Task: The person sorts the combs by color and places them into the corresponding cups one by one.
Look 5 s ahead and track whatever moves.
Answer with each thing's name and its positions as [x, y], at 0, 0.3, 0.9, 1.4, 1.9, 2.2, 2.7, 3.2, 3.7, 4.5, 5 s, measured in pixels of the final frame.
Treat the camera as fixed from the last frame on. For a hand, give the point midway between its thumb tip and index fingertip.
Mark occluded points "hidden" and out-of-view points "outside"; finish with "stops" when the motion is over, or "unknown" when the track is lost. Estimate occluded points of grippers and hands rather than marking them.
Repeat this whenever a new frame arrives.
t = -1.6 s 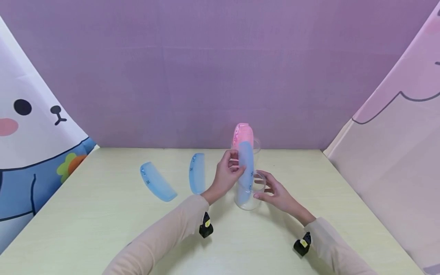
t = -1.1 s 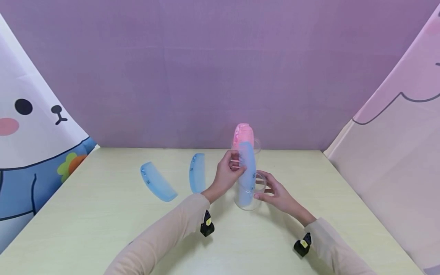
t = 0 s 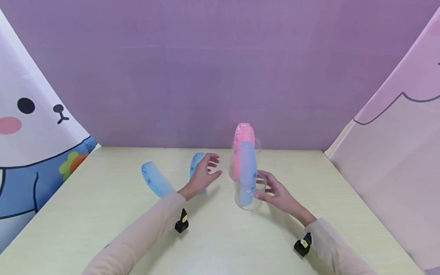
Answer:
blue comb: [195, 165] [195, 165] [199, 172] [200, 172] [200, 172] [200, 172] [199, 173] [198, 174] [198, 170] [205, 155] [213, 142]
left hand: [219, 164] [207, 163] [199, 163] [200, 164] [199, 164] [200, 164] [199, 164] [195, 161] [192, 157] [200, 146] [207, 136]

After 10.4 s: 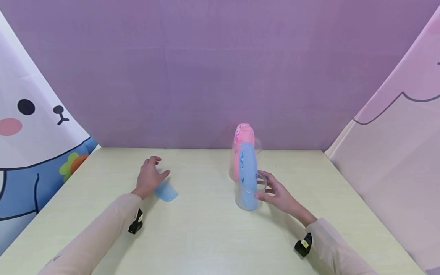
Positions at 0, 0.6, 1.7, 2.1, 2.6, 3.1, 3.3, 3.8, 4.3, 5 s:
blue comb: [163, 189] [160, 183] [159, 183] [160, 183] [162, 183] [159, 182] [158, 181] [160, 177] [166, 169] [184, 159]
left hand: [162, 165] [151, 166] [151, 166] [153, 166] [152, 165] [149, 162] [148, 160] [148, 155] [155, 146] [175, 138]

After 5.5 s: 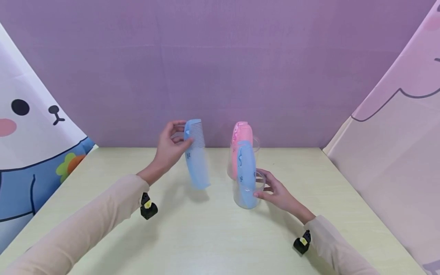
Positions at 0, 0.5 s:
blue comb: [197, 154] [215, 146]
left hand: [188, 131] [203, 123]

